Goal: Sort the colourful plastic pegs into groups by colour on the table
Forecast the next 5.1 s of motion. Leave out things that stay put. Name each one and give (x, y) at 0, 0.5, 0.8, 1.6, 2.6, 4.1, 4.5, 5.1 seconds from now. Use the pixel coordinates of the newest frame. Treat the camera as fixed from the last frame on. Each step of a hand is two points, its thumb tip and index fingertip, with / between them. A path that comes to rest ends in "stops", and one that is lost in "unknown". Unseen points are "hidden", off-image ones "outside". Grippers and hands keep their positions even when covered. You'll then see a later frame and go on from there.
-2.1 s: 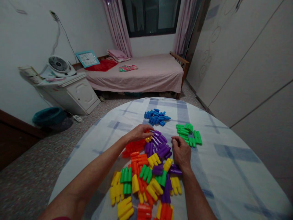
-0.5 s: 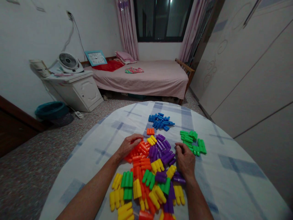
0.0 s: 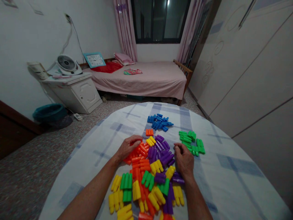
bunch of yellow pegs: (116, 195) (116, 195) (116, 195) (116, 195) (116, 203) (111, 141) stops
left hand: (140, 142)/(143, 141) (147, 142)/(151, 136) (152, 146)/(158, 142) (150, 145)/(151, 143) (124, 209)/(125, 179) (148, 135)/(151, 131) (149, 139)/(150, 140) (148, 147)/(150, 142)

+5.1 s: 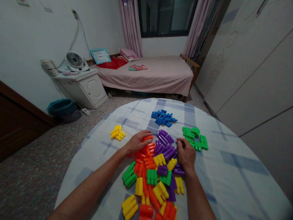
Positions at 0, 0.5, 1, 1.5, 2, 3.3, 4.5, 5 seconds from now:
pair of yellow peg blocks: (130, 206) (130, 206) (135, 200) (127, 202) (131, 211) (126, 132) stops
pair of green peg blocks: (130, 175) (130, 175) (130, 175) (130, 175) (130, 175) (130, 173) (154, 182) (155, 181)
bunch of orange pegs: (146, 147) (140, 147) stops
left hand: (151, 141)/(154, 136) (138, 173)/(142, 165) (142, 196)/(141, 185) (123, 195)/(129, 188) (131, 213)/(135, 200) (133, 173)/(136, 162) (157, 188)/(164, 180) (157, 185)/(165, 178)

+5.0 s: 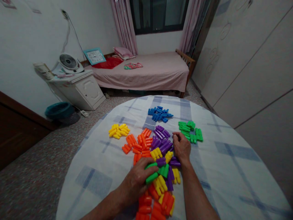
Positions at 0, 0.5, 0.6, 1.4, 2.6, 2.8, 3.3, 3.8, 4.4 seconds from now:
pair of green peg blocks: (152, 173) (164, 136) (161, 135) (160, 134) (158, 133) (156, 132) (181, 128) hidden hidden
green three-peg block: hidden (164, 139) (167, 139) (165, 136) (165, 136) (165, 136) (165, 136) (165, 136) (171, 135)
bunch of orange pegs: (138, 141) (138, 141) (138, 141) (145, 140) stops
left hand: (154, 176)/(160, 170) (164, 141)/(168, 132) (162, 140)/(163, 129) (143, 131)/(146, 130) (137, 127)/(141, 125) stops
right hand: (175, 136)/(173, 134) (175, 136)/(173, 134) (175, 135)/(173, 134) (170, 134)/(169, 133) (155, 136)/(158, 128) (154, 137)/(156, 128) (178, 129)/(178, 124) (169, 131)/(171, 127) (165, 132)/(164, 128)

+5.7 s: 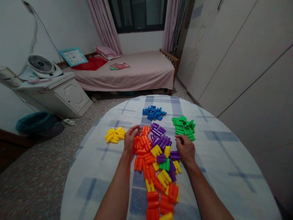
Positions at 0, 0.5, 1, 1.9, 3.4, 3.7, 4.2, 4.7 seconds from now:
two yellow peg blocks: (160, 151) (160, 151) (165, 151) (119, 138) (114, 147) stops
bunch of orange pegs: (142, 140) (142, 140) (142, 140) (142, 140) (146, 141) (147, 140) (147, 145) (144, 156)
left hand: (138, 129)/(139, 126) (157, 154)/(158, 148) (160, 154)/(166, 150) (126, 138)/(126, 130) (141, 145)/(140, 140) (141, 145)/(141, 140) (141, 144)/(142, 141) (153, 162)/(157, 153)
right hand: (178, 139)/(175, 137) (179, 139)/(175, 137) (178, 139)/(175, 137) (178, 139)/(175, 137) (178, 139)/(175, 137) (177, 139)/(175, 137) (177, 139)/(175, 136) (187, 161)/(185, 153)

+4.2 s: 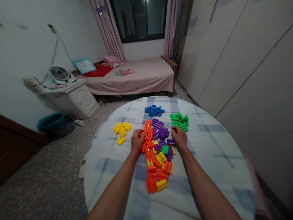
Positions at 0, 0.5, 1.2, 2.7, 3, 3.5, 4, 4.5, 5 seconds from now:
yellow three-peg block: (174, 150) (174, 150) (174, 150) (174, 150) hidden hidden hidden (128, 127) hidden
left hand: (143, 133)/(144, 132) (153, 146)/(156, 139) (155, 149)/(156, 144) (160, 145)/(160, 140) (182, 156)/(177, 150) (176, 150)/(177, 148) (166, 146)/(170, 144) (130, 127)/(132, 124) (140, 139)/(141, 135)
right hand: (173, 130)/(171, 128) (181, 146)/(179, 140) stops

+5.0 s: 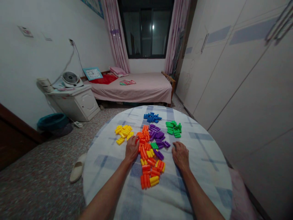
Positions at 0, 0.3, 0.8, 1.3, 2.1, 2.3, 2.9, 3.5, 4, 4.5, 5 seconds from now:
bunch of purple pegs: (157, 133) (157, 133) (157, 133) (157, 133) (157, 133) (157, 133) (154, 133) (155, 134) (164, 137) (170, 138) (170, 145)
right hand: (175, 148)/(173, 143) (174, 147)/(172, 144) (154, 147)/(150, 143) (155, 147)/(156, 144) (168, 132)/(176, 124) (168, 128)/(175, 121) (151, 129)/(150, 124) (152, 127)/(152, 125) (162, 131)/(162, 131) (154, 136)/(153, 132) (166, 136)/(166, 137)

